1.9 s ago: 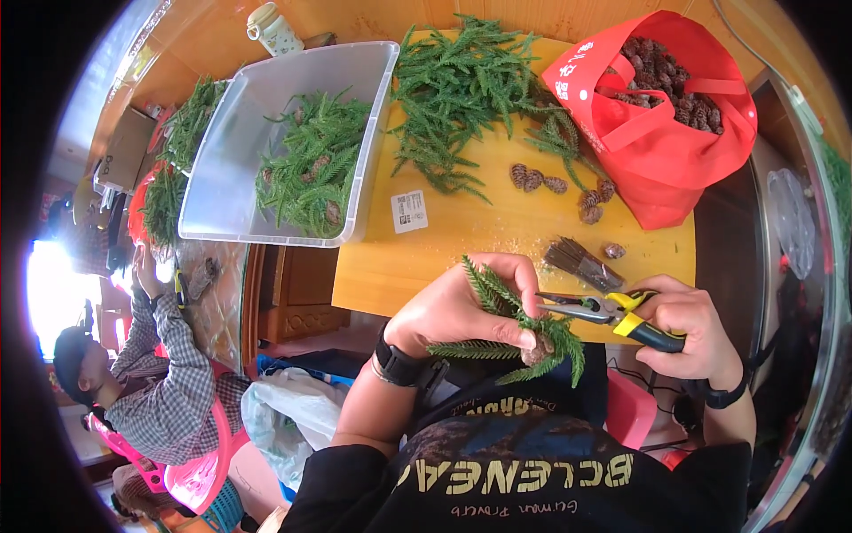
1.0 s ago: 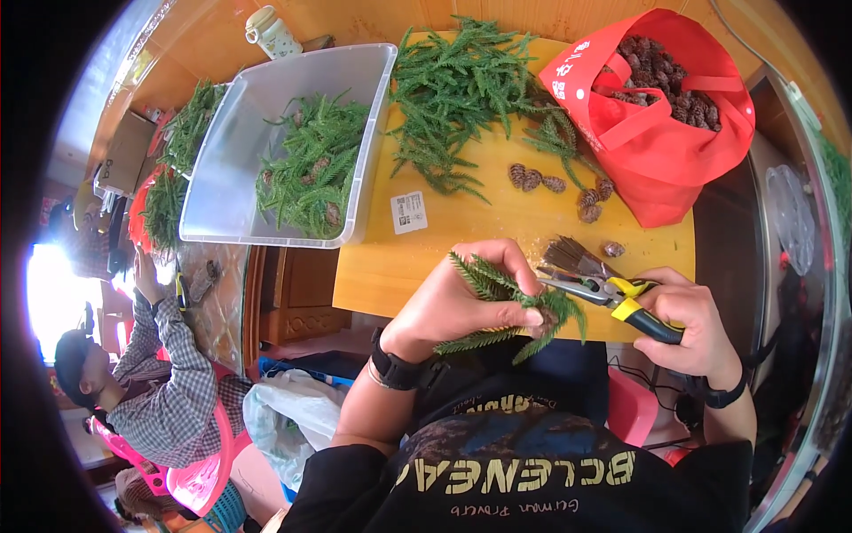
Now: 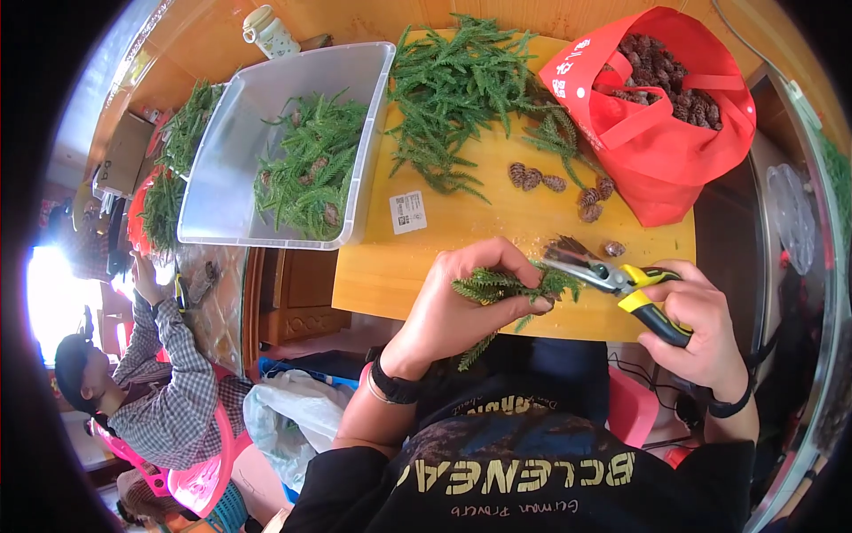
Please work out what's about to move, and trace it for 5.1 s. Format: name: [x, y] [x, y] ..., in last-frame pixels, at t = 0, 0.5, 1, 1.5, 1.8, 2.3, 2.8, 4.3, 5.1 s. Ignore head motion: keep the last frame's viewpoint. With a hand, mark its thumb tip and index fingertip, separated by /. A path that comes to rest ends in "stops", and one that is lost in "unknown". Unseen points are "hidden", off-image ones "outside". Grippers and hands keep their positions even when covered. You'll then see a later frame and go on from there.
yellow and black needle-nose pliers: [623, 284] [626, 296] [625, 294] [625, 298] [626, 300] [637, 316] [646, 340] [639, 359] [620, 303]
green sprig bunch with pine cone: [519, 290] [522, 291] [521, 292] [525, 292] [520, 292] [524, 297] [528, 318] [521, 341] [517, 314]
left hand: [540, 302]/[526, 283] [544, 304]/[536, 282] [541, 304]/[531, 286] [540, 309]/[532, 282] [540, 312]/[528, 283] [542, 313]/[532, 286] [554, 335]/[550, 311] [533, 351]/[537, 333] [525, 324]/[516, 298]
right hand: [647, 339]/[675, 327] [648, 340]/[669, 334] [649, 335]/[671, 330] [649, 343]/[674, 335] [650, 339]/[670, 335] [664, 358]/[690, 339] [679, 365]/[673, 366] [673, 408]/[665, 382] [636, 353]/[668, 325]

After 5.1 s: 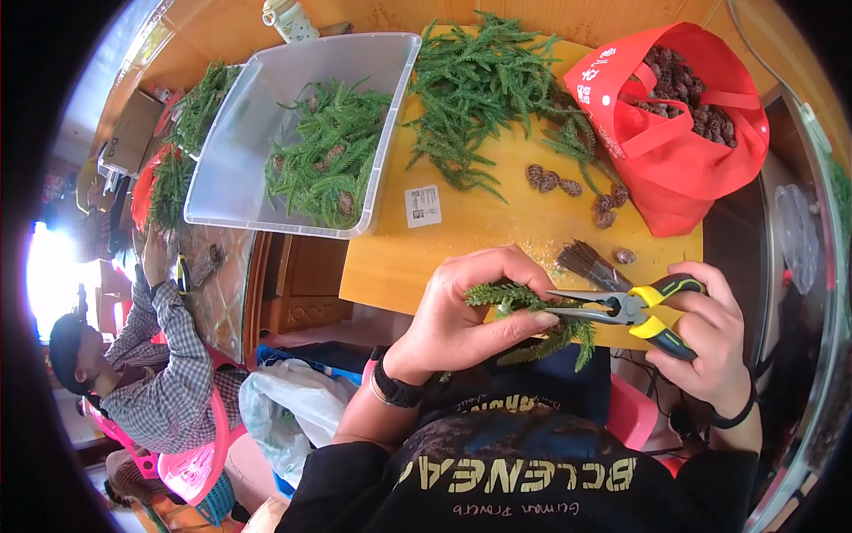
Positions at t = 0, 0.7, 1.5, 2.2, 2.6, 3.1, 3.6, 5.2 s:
yellow and black needle-nose pliers: [634, 309] [630, 314] [635, 306] [651, 308] [656, 307] [655, 310] [655, 320] [629, 301]
green sprig bunch with pine cone: [539, 314] [537, 321] [533, 308] [535, 307] [538, 306] [540, 313] [542, 320] [526, 282]
left hand: [546, 325]/[539, 299] [547, 329]/[544, 310] [547, 312]/[540, 296] [552, 322]/[553, 294] [555, 311]/[554, 290] [562, 317]/[558, 301] [565, 320]/[562, 307] [552, 291]/[535, 277]
right hand: [647, 359]/[679, 332] [643, 359]/[678, 339] [644, 359]/[672, 329] [664, 339]/[689, 322] [669, 333]/[691, 320] [663, 342]/[694, 327] [666, 351]/[698, 341] [639, 359]/[666, 338]

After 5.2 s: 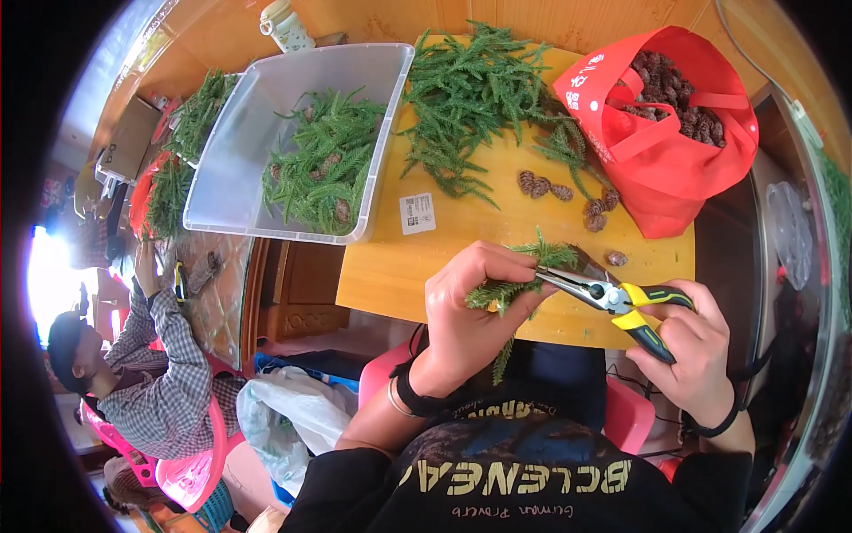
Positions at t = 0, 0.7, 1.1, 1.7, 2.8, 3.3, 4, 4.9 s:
yellow and black needle-nose pliers: [619, 300] [614, 302] [616, 305] [624, 316] [661, 280] [667, 281] [649, 263] [652, 266]
green sprig bunch with pine cone: [516, 282] [517, 284] [519, 287] [522, 312] [530, 312] [525, 295] [521, 276] hidden
left hand: [542, 291]/[525, 278] [539, 291]/[520, 282] [543, 293]/[526, 275] [547, 328]/[535, 291] [530, 319]/[519, 276] [530, 306]/[529, 265] [534, 298]/[522, 257] [429, 157]/[395, 89]
right hand: [631, 356]/[657, 334] [626, 355]/[657, 339] [631, 361]/[663, 346] [640, 362]/[670, 339] [672, 332]/[660, 313] [672, 310]/[681, 311] [651, 309]/[662, 295] [715, 290]/[716, 284]

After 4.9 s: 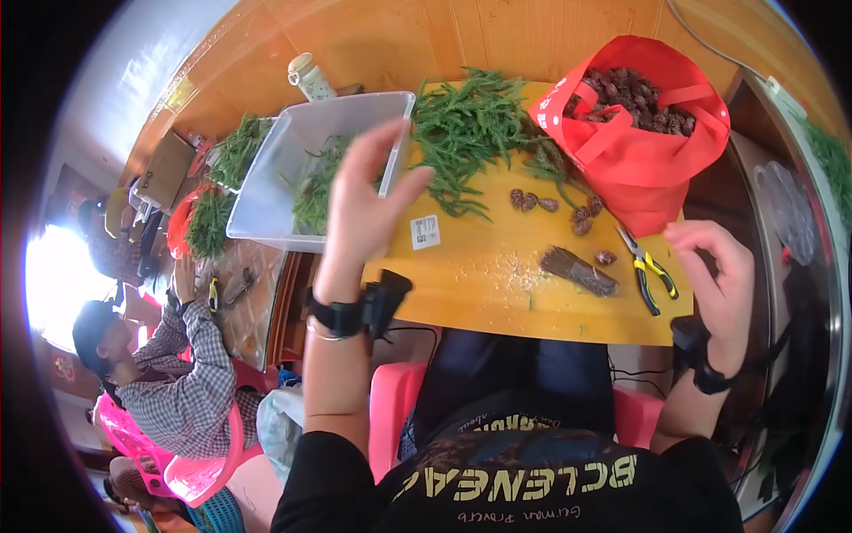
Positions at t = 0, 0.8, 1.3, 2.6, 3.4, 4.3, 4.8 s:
loose green pine sprig: [547, 165] [547, 165] [544, 161] [522, 176] stops
left hand: [420, 173]/[393, 125] [500, 153]/[509, 151] [469, 160]/[486, 153] [410, 193]/[420, 196] [412, 247]/[418, 249] [450, 251]/[456, 253] [468, 268]/[477, 272]
right hand: [684, 253]/[681, 246] [556, 240]/[563, 220] [556, 208]/[560, 188] [478, 317]/[466, 305] [430, 283]/[417, 265] [523, 265]/[508, 259] [532, 283]/[521, 282]

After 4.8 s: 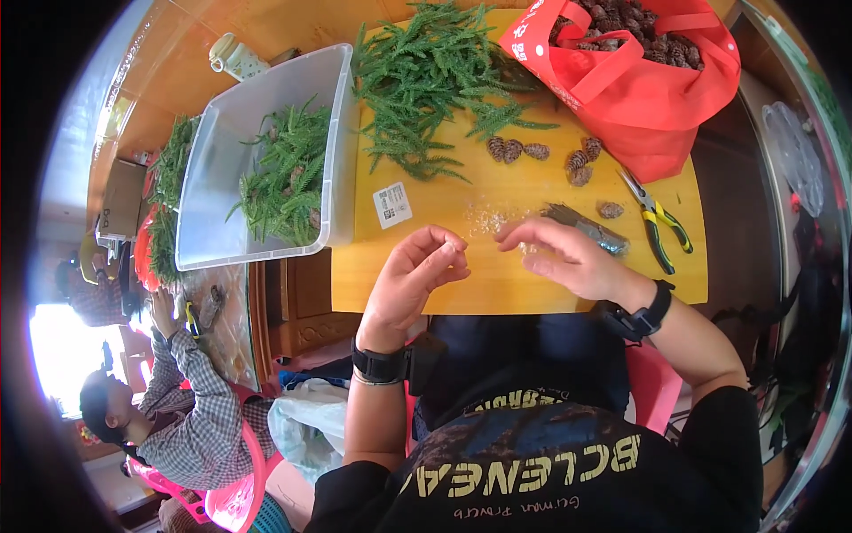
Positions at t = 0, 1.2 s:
left hand: [449, 246]/[460, 247] [429, 110]/[461, 106]
right hand: [530, 255]/[516, 251] [571, 204]/[572, 200]

